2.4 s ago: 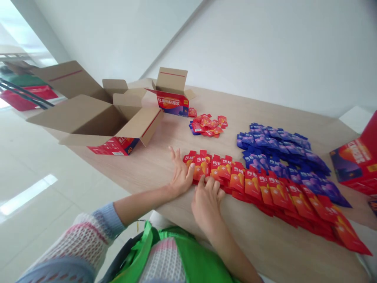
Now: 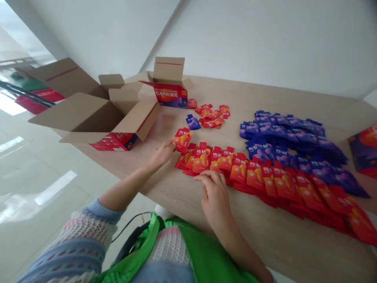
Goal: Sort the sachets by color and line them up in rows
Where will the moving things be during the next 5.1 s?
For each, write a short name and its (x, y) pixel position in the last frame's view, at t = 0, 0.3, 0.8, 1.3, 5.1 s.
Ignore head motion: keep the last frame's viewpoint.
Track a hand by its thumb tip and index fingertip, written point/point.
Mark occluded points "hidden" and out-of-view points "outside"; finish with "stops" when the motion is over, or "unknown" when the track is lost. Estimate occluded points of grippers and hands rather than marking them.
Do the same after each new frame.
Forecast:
red sachet: (183, 140) (189, 154) (187, 155) (191, 151) (185, 157)
left hand: (176, 141)/(177, 148) (193, 161)/(194, 168) (193, 167)/(193, 174) (204, 165)/(212, 159) unknown
right hand: (209, 186)/(194, 179) (214, 190)/(199, 185) (219, 190)/(205, 187) (219, 183)/(208, 181) (216, 178)/(214, 171)

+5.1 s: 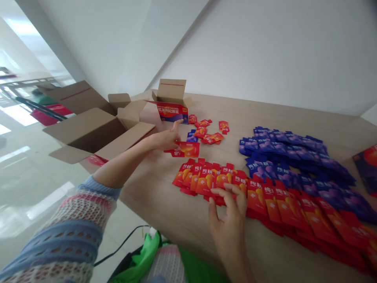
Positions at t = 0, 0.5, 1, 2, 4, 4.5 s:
red sachet: hidden (189, 207) (191, 192) (204, 169) (203, 177) (203, 177)
blue sachet: (192, 137) (192, 137) (192, 137) (192, 137) (182, 131) (243, 159)
right hand: (214, 200)/(212, 192) (186, 212)/(188, 209) (193, 204)/(188, 201) (231, 214)/(226, 197) (215, 214)/(205, 201) (250, 169)/(252, 168)

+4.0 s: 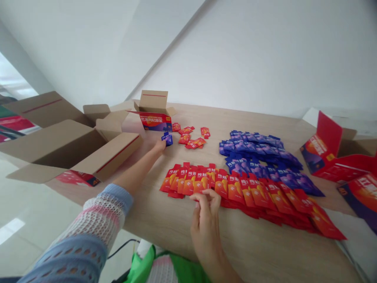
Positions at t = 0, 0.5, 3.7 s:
blue sachet: (167, 139) (221, 158) (275, 172)
left hand: (170, 138)/(168, 142) (211, 159)/(209, 160) (174, 154)/(175, 151)
right hand: (201, 209)/(191, 199) (226, 165)/(228, 164) (277, 170)/(278, 172)

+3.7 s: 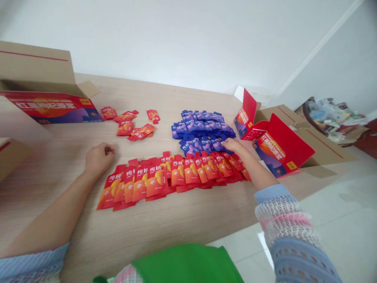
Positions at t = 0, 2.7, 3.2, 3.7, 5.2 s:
red sachet: (137, 135) (82, 180) (97, 192) (105, 195) (95, 201)
left hand: (112, 154)/(113, 151) (99, 151)/(82, 164) (114, 172)/(105, 177) (104, 172)/(110, 171) (65, 145)/(71, 150)
right hand: (220, 144)/(221, 145) (220, 174)/(213, 167) (198, 178)/(198, 167) (202, 178)/(209, 161) (195, 186)/(190, 179)

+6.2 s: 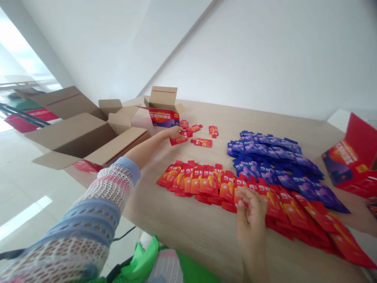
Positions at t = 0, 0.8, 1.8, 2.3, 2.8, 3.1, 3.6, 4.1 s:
red sachet: (188, 150) (178, 175) (175, 177) (175, 177) (175, 177) (175, 177) hidden hidden
red sachet: (202, 142) (202, 142) (202, 142) (205, 143) (195, 141) (181, 147) (179, 167) (179, 179)
right hand: (242, 202)/(242, 191) (242, 208)/(261, 193) (188, 218)/(179, 230) (203, 212)/(194, 221) (234, 183)/(226, 182) (198, 170)/(198, 163) (177, 170)/(185, 166) (185, 170)/(189, 173)

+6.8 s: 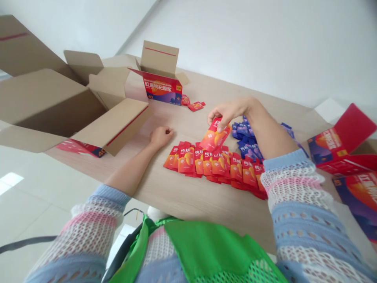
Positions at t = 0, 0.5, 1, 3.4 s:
red sachet: (214, 137) (198, 157) hidden (200, 160)
right hand: (219, 134)/(212, 130) (194, 159)/(199, 148) unknown

